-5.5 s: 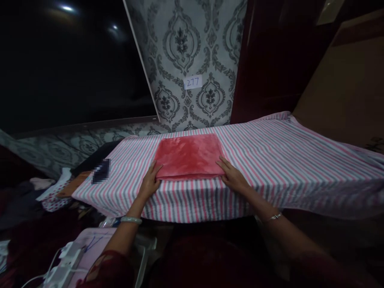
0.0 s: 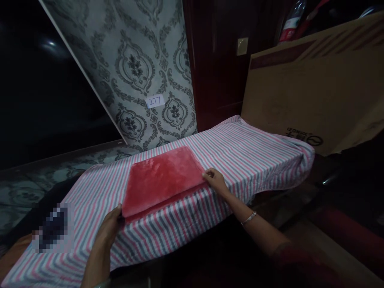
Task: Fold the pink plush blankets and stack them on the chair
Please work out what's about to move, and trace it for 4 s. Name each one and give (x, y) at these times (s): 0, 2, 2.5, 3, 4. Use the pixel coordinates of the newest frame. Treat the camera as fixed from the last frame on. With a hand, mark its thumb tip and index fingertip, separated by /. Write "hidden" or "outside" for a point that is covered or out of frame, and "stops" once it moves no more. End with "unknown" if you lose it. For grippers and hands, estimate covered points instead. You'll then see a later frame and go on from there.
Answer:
left hand: (129, 204)/(130, 206) (132, 171)/(134, 173) unknown
right hand: (203, 174)/(206, 176) (189, 154)/(190, 155) (184, 147)/(186, 149) (190, 154)/(191, 153) (210, 183)/(208, 176)

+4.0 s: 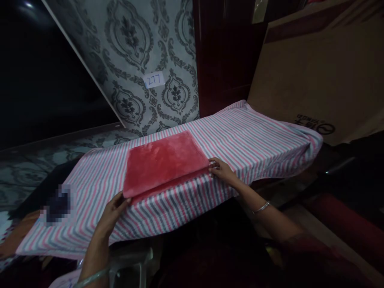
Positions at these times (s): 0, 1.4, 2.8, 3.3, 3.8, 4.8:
left hand: (134, 199)/(131, 191) (125, 191)/(127, 189) unknown
right hand: (209, 170)/(208, 162) (202, 163)/(204, 159) (184, 136)/(187, 137) (187, 137)/(190, 137) (189, 147)/(192, 144) (204, 165)/(205, 161)

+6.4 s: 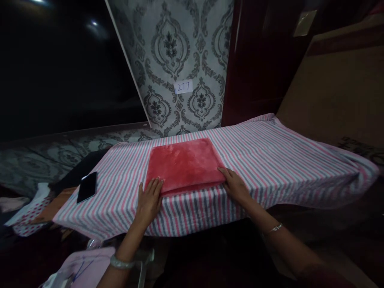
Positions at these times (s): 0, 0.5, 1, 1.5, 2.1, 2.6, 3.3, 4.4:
left hand: (159, 195)/(163, 180) (188, 187)/(193, 172) (186, 186)/(189, 175) (188, 186)/(193, 175) (169, 187)/(166, 176) (155, 201)/(157, 185) (175, 201)/(174, 179) (173, 160)/(170, 151)
right hand: (226, 181)/(218, 169) (226, 176)/(216, 163) (214, 170)/(203, 158) (229, 183)/(219, 170) (214, 184)/(209, 173) (222, 184)/(212, 172) (221, 176)/(215, 164) (211, 160)/(206, 154)

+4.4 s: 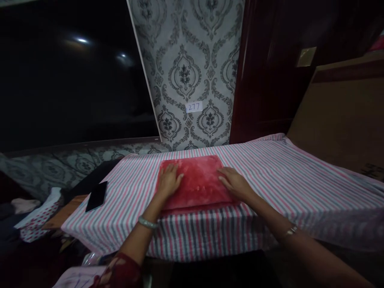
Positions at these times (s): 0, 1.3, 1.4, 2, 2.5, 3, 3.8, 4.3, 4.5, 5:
folded pink plush blanket: (195, 182) (192, 188) (192, 188) (191, 188) (187, 186) stops
left hand: (181, 175)/(178, 165) (166, 166)/(164, 165) (167, 165)/(165, 164) (166, 161)/(165, 164) (168, 156)/(168, 153) (196, 168)/(192, 161) (193, 167)/(191, 161) stops
right hand: (219, 178)/(214, 171) (202, 170)/(205, 163) (202, 170)/(205, 163) (203, 170)/(205, 163) (201, 169)/(204, 161) (225, 161)/(220, 158) (215, 155)/(211, 155) (214, 157)/(210, 154) (213, 157)/(210, 157) (216, 156)/(211, 154)

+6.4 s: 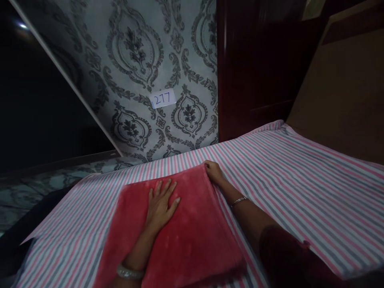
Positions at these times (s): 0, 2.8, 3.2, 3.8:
folded pink plush blanket: (172, 226) (171, 221) (172, 220) (163, 238)
left hand: (176, 198)/(175, 183) (127, 241)/(123, 232) (121, 246)/(118, 234) outside/(186, 251)
right hand: (204, 167)/(201, 169) (210, 211)/(210, 202) unknown

